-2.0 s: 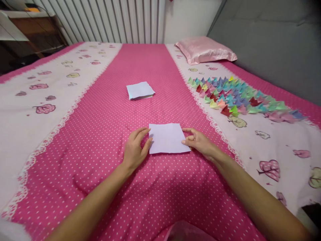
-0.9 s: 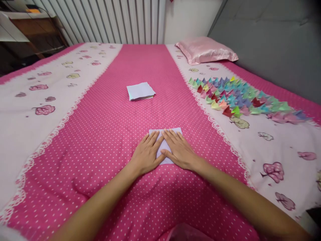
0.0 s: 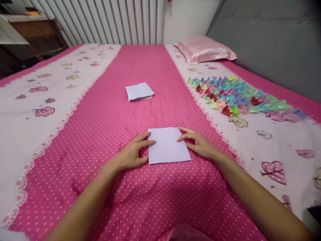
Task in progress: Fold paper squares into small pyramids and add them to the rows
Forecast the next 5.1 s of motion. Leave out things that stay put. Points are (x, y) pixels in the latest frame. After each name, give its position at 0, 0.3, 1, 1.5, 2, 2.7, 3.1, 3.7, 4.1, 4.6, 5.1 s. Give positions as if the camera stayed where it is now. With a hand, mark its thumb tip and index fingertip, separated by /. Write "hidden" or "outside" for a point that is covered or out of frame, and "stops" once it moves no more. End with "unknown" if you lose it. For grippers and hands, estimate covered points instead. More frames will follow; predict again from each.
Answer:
lavender paper square: (168, 145) (167, 139) (167, 136) (164, 137) (164, 136) (161, 147) (162, 155) (165, 143) (165, 144) (169, 160) (167, 158)
left hand: (147, 155)/(156, 142) (151, 148)/(154, 143) (156, 142)/(161, 135) (165, 152)/(163, 135) (162, 150)/(149, 132) (159, 145)/(163, 148) (160, 149)/(164, 149) (157, 145)/(166, 144) (166, 153)/(168, 148) (168, 159)/(167, 164) (164, 152)/(167, 151)
right hand: (184, 143)/(178, 141) (181, 143)/(178, 142) (176, 140)/(173, 127) (167, 150)/(164, 134) (175, 143)/(172, 131) (171, 158)/(165, 160) (172, 152)/(167, 152) (170, 149)/(170, 152) (168, 150)/(175, 144) (169, 150)/(169, 144) (171, 147)/(169, 144)

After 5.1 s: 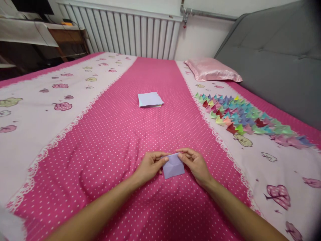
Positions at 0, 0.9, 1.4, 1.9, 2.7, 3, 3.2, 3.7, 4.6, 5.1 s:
lavender paper square: (174, 165) (174, 166) (174, 173) (178, 168) (176, 152) (172, 155) (166, 153) (165, 151) (167, 152) (163, 149)
left hand: (172, 158)/(174, 158) (171, 157)/(168, 160) (172, 161)/(167, 172) (173, 161)/(168, 170) (169, 154)/(171, 156) (171, 157)/(175, 155) (166, 150)/(168, 148) (163, 149)/(167, 146) (166, 154)/(169, 147) (167, 155)/(170, 151)
right hand: (178, 154)/(176, 151) (178, 153)/(178, 156) (174, 157)/(175, 159) (178, 153)/(179, 156) (180, 154)/(180, 146) (184, 156)/(181, 158) (181, 160)/(177, 164) (177, 160)/(174, 157) (174, 162)/(170, 161) (179, 154)/(179, 158)

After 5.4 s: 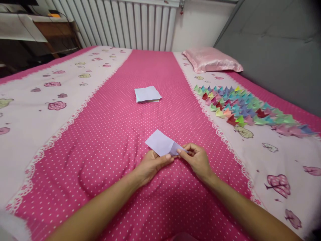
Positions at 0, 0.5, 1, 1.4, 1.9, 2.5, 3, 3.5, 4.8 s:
lavender paper square: (164, 145) (162, 144) (162, 143) (164, 145) (163, 143) (162, 139) (167, 145) (170, 154) (170, 149)
left hand: (173, 154)/(174, 148) (172, 152)/(173, 150) (171, 152)/(170, 153) (173, 154)/(173, 157) (170, 152)/(170, 156) (166, 149)/(165, 152) (156, 147)/(155, 148) (163, 155)/(166, 157) (170, 164)/(168, 165)
right hand: (178, 150)/(182, 155) (176, 154)/(183, 155) (179, 149)/(187, 145) (172, 157)/(178, 147) (181, 149)/(184, 141) (185, 144)/(185, 140) (181, 149)/(184, 137) (184, 165)/(173, 152) (178, 150)/(181, 152)

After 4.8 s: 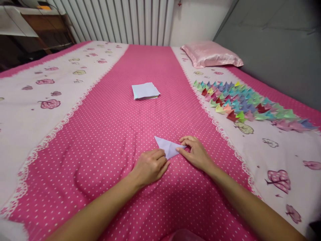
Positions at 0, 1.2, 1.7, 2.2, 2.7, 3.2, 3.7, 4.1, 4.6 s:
lavender paper square: (169, 147) (170, 147) (172, 148) (173, 147) (171, 147) (171, 147) (171, 152) (177, 159) (178, 157)
left hand: (169, 162)/(167, 164) (171, 157)/(174, 148) (170, 157)/(174, 148) (171, 158)/(173, 148) (166, 155)/(170, 152) (168, 150)/(167, 153) (165, 145)/(161, 154) (170, 151)/(161, 159) (170, 150)/(164, 158)
right hand: (177, 148)/(180, 149) (174, 153)/(176, 148) (185, 148)/(183, 144) (190, 147)/(182, 140) (181, 152)/(177, 152) (176, 156)/(177, 136) (183, 155)/(175, 145) (184, 151)/(176, 148) (178, 157)/(175, 148)

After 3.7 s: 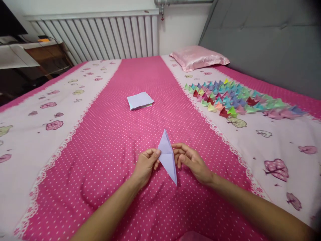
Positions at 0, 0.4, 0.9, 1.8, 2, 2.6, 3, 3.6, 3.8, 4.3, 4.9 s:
lavender paper square: (168, 156) (173, 162) (174, 159) (174, 161) (171, 158) stops
left hand: (161, 150)/(159, 159) (166, 155)/(159, 163) (166, 154)/(162, 162) (166, 166)/(168, 146) (161, 158)/(169, 146) (170, 169)/(172, 155) (179, 181)/(175, 158) (180, 183)/(174, 160) (179, 183)/(172, 161) (166, 164)/(165, 155) (166, 162)/(168, 154)
right hand: (177, 157)/(170, 149) (177, 153)/(172, 152) (173, 160)/(170, 152) (174, 157)/(167, 149) (177, 154)/(165, 147) (178, 158)/(167, 148) (176, 160)/(167, 146) (177, 163)/(170, 147) (179, 165)/(173, 149) (179, 160)/(174, 149) (176, 163)/(172, 153)

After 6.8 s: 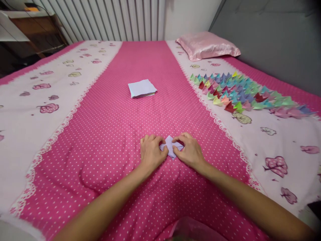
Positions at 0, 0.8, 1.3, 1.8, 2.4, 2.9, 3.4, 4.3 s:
left hand: (165, 146)/(164, 144) (156, 148)/(165, 143) (167, 149)/(169, 143) (163, 146)/(162, 139) (165, 146)/(168, 137) (164, 144)/(168, 144) (162, 147)/(167, 146) (169, 149)/(167, 148)
right hand: (175, 146)/(173, 142) (186, 148)/(172, 141) (178, 144)/(174, 143) (178, 146)/(176, 136) (178, 147)/(176, 139) (180, 144)/(176, 141) (186, 148)/(177, 148) (180, 148)/(175, 148)

